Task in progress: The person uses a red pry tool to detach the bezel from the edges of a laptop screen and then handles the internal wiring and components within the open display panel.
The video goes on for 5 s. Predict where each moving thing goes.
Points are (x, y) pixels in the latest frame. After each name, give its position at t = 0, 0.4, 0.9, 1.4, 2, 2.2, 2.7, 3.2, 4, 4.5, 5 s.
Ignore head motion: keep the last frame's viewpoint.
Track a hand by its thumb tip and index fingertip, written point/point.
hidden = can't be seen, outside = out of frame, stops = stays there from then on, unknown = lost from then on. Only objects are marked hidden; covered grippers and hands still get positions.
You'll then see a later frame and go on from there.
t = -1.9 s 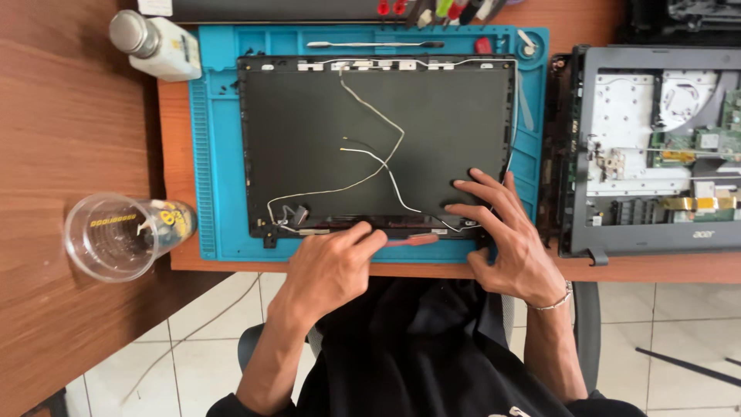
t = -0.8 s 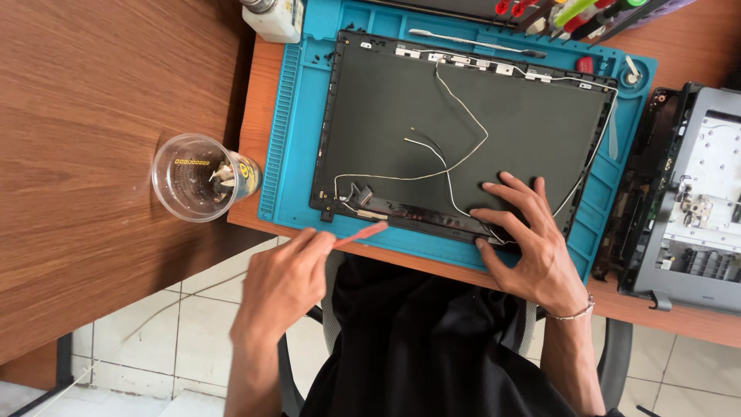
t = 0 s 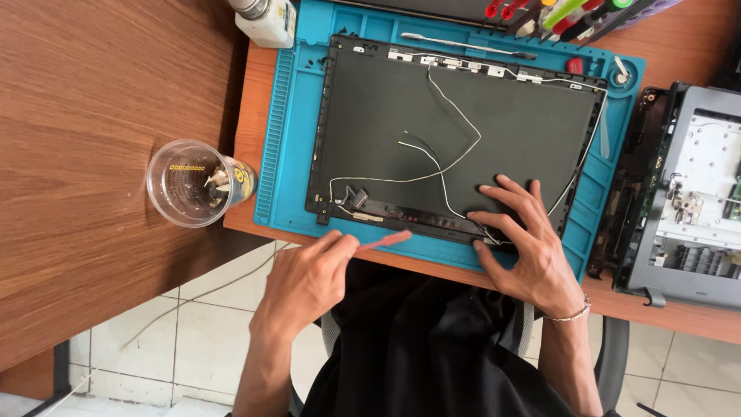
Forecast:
red toothbrush: (364, 248) (364, 246) (364, 239) (378, 239) (393, 238) (404, 252) (414, 245) (410, 245) (305, 128) (286, 112) (286, 101)
black laptop display panel: (455, 146) (455, 146) (455, 146) (455, 146) (455, 146) (455, 146) (455, 146) (455, 146) (454, 154) (446, 139) (435, 133)
white antenna wire: (492, 242) (492, 242) (492, 242) (492, 242) (492, 242) (492, 242) (492, 242) (492, 242) (508, 250) (496, 239) (488, 233)
left hand: (345, 250)/(344, 252) (344, 247)/(345, 247) (346, 241)/(347, 243) (359, 240)/(361, 242) (372, 237)/(375, 239) (382, 245)/(384, 246) (389, 245)/(395, 245) (384, 239)/(388, 243) (293, 140)/(306, 137) (280, 122)/(298, 121) (280, 115)/(294, 112)
right hand: (478, 244)/(470, 218) (478, 245)/(471, 217) (480, 247)/(475, 219) (484, 248)/(479, 222) (499, 256)/(496, 226) (500, 256)/(497, 228) (504, 258)/(503, 230) (519, 252)/(521, 216) (541, 231)/(579, 183) (550, 228)/(586, 173) (542, 221)/(570, 172)

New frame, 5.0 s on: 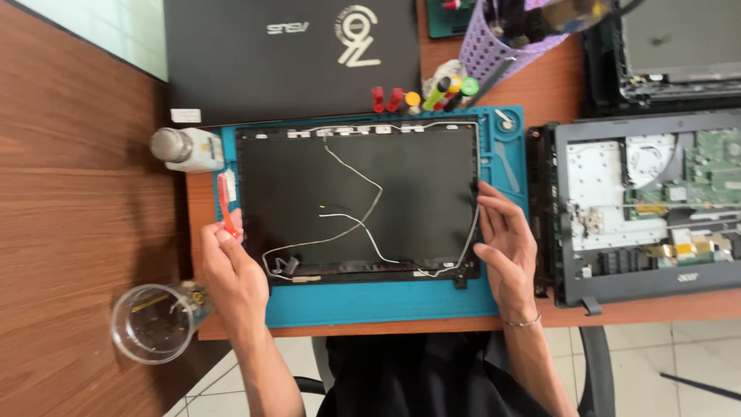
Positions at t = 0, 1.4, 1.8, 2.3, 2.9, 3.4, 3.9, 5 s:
red toothbrush: (226, 215) (399, 284) (407, 292) (414, 286) (421, 279) (420, 280) (428, 271) (408, 293)
white antenna wire: (432, 273) (420, 259) stops
left hand: (222, 230)/(236, 221) (378, 287)/(380, 288) (385, 289)/(389, 289) (388, 286)/(394, 285) (393, 281)/(401, 278) (392, 282)/(400, 278) (399, 277)/(410, 268) (389, 293)/(391, 295)
right hand: (476, 247)/(484, 198) (456, 256)/(460, 239) (459, 248)/(465, 238) (489, 252)/(460, 234) (499, 254)/(461, 231) stops

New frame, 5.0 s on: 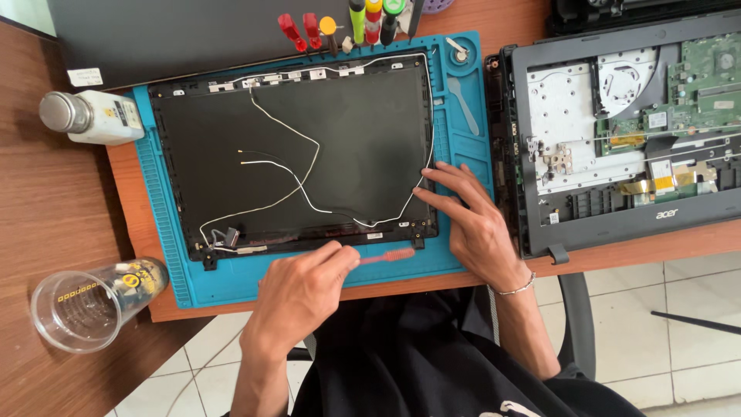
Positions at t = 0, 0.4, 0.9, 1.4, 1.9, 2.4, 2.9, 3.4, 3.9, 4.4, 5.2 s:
red toothbrush: (366, 261) (362, 265) (367, 271) (363, 243) (384, 238) (392, 243) (390, 245) (390, 252) (377, 242) (395, 244) (393, 226)
left hand: (346, 263)/(349, 264) (340, 264)/(344, 266) (343, 266)/(348, 267) (344, 250)/(345, 250) (355, 249)/(367, 238) (365, 252)/(373, 241) (363, 251)/(372, 241) (363, 255)/(371, 248) (354, 248)/(360, 244) (367, 251)/(377, 242) (361, 242)/(372, 228)
right hand: (460, 210)/(417, 189) (460, 210)/(417, 189) (460, 209)/(417, 188) (459, 209)/(418, 189) (458, 210)/(419, 188) (458, 209)/(420, 187) (459, 208)/(420, 185) (459, 204)/(419, 184) (459, 204)/(418, 186) (458, 203)/(419, 187) (469, 197)/(438, 172)

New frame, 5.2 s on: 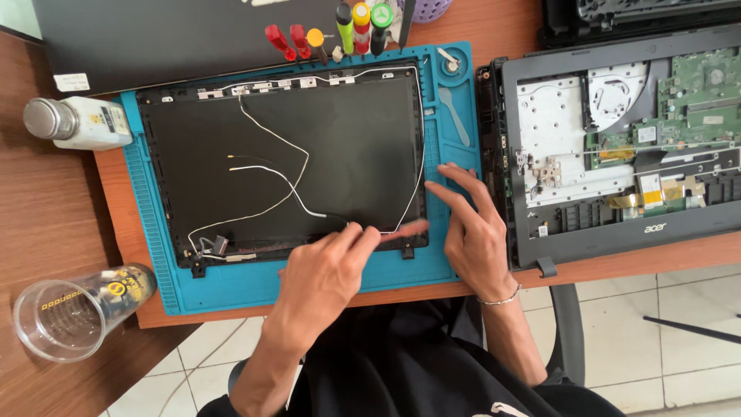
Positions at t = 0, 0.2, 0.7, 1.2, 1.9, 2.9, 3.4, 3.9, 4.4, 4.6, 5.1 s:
red toothbrush: (386, 237) (386, 240) (391, 231) (383, 203) (365, 230) (446, 274) (463, 275) (466, 268) stops
white antenna wire: (384, 233) (384, 233) (384, 233) (384, 233) (384, 233) (368, 237) (323, 206) stops
left hand: (354, 253)/(365, 239) (354, 253)/(364, 239) (359, 241)/(368, 227) (351, 217)/(363, 204) (363, 246)/(359, 219) (365, 236)/(367, 229) (316, 206)/(313, 203) stops
right hand: (462, 208)/(431, 183) (463, 206)/(434, 178) (466, 204)/(438, 174) (465, 199)/(447, 165) (426, 232)/(430, 222) (435, 225)/(439, 208) (435, 232)/(435, 215) (442, 224)/(444, 206) (440, 224)/(439, 207) (441, 224)/(441, 208) (445, 228)/(443, 211)

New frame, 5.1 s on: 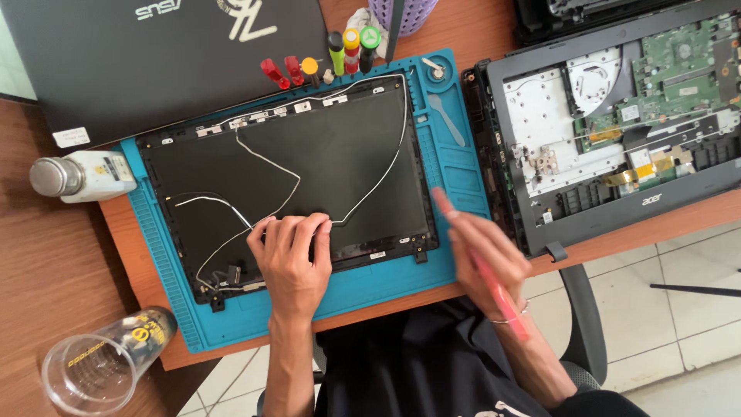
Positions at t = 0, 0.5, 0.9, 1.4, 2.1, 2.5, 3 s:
red toothbrush: (480, 264) (472, 295) (485, 299) (477, 306) (493, 301) (491, 311) (458, 311)
right hand: (457, 228)/(454, 212) (455, 254)/(448, 239) (462, 256)/(461, 243) (455, 263)/(449, 250) (466, 260)/(465, 246) (461, 269)/(457, 257) (430, 272)/(420, 261)

